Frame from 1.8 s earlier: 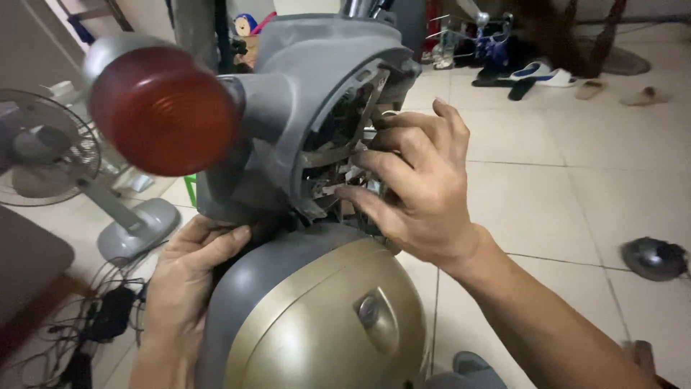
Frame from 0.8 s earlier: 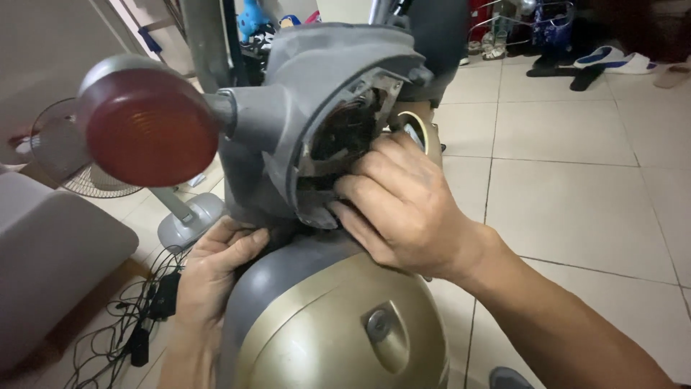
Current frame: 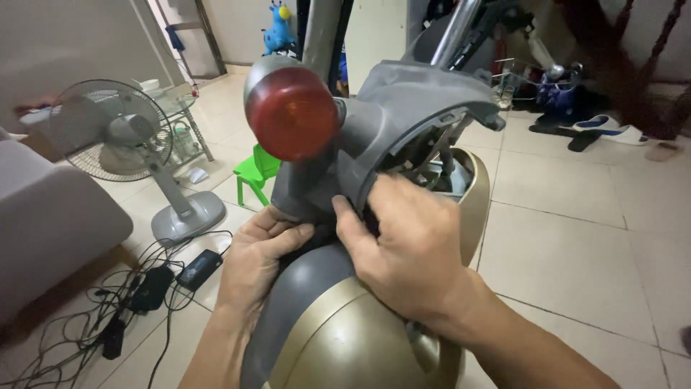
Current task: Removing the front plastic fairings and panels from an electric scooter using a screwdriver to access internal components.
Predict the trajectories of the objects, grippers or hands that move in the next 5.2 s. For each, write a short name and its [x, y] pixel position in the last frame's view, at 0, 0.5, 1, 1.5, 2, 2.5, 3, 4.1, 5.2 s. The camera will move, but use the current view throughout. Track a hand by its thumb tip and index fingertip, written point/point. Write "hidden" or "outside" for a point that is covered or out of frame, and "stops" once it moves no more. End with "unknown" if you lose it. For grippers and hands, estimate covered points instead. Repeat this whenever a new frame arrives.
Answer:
grey plastic headlight fairing with red turn signal: [389, 124] [392, 137] [384, 149] [356, 158] [349, 152] [347, 162] [374, 153] [389, 124] [370, 132]
left hand: [314, 229]/[309, 212] [312, 229]/[308, 217] [306, 233]/[300, 220] [293, 227]/[286, 231] [296, 221]/[288, 233] [290, 223]/[289, 228] [292, 243]/[283, 233] [299, 214]/[264, 181] [339, 231]/[311, 182]
right hand: [345, 194]/[374, 215] [340, 197]/[351, 204] [342, 207]/[369, 206] [382, 221]/[365, 111] [378, 196]/[355, 93] [383, 201]/[369, 83] [442, 150]/[434, 52] [435, 125]/[452, 21] [384, 206]/[396, 200]

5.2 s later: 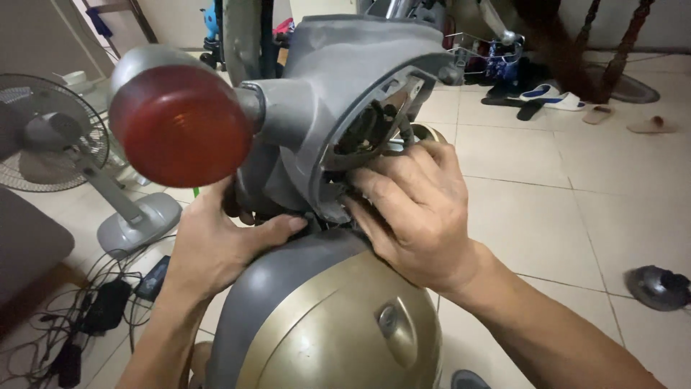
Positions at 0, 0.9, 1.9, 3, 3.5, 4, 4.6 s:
left hand: [299, 220]/[263, 169] [318, 207]/[277, 157] [302, 202]/[270, 168] [336, 207]/[262, 172] [347, 203]/[278, 152] [348, 200]/[273, 134] [328, 221]/[253, 149]
right hand: [345, 187]/[357, 179] [354, 191]/[350, 184] [360, 185]/[366, 167] [393, 227]/[341, 158] [381, 241]/[336, 180] [364, 215]/[325, 204] [418, 115]/[420, 37]

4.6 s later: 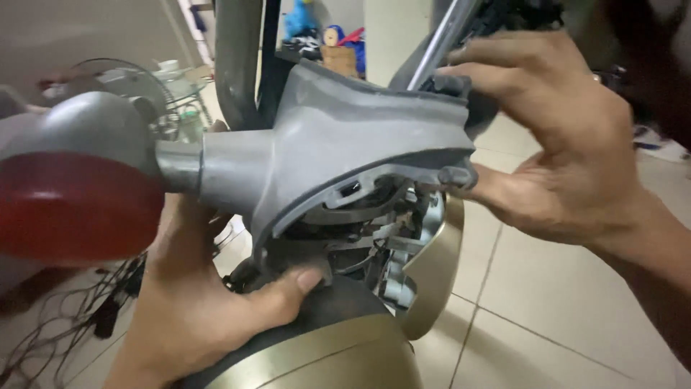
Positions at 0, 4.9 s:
grey plastic headlight fairing with red turn signal: [313, 157] [221, 183]
left hand: [307, 272]/[245, 179] outside

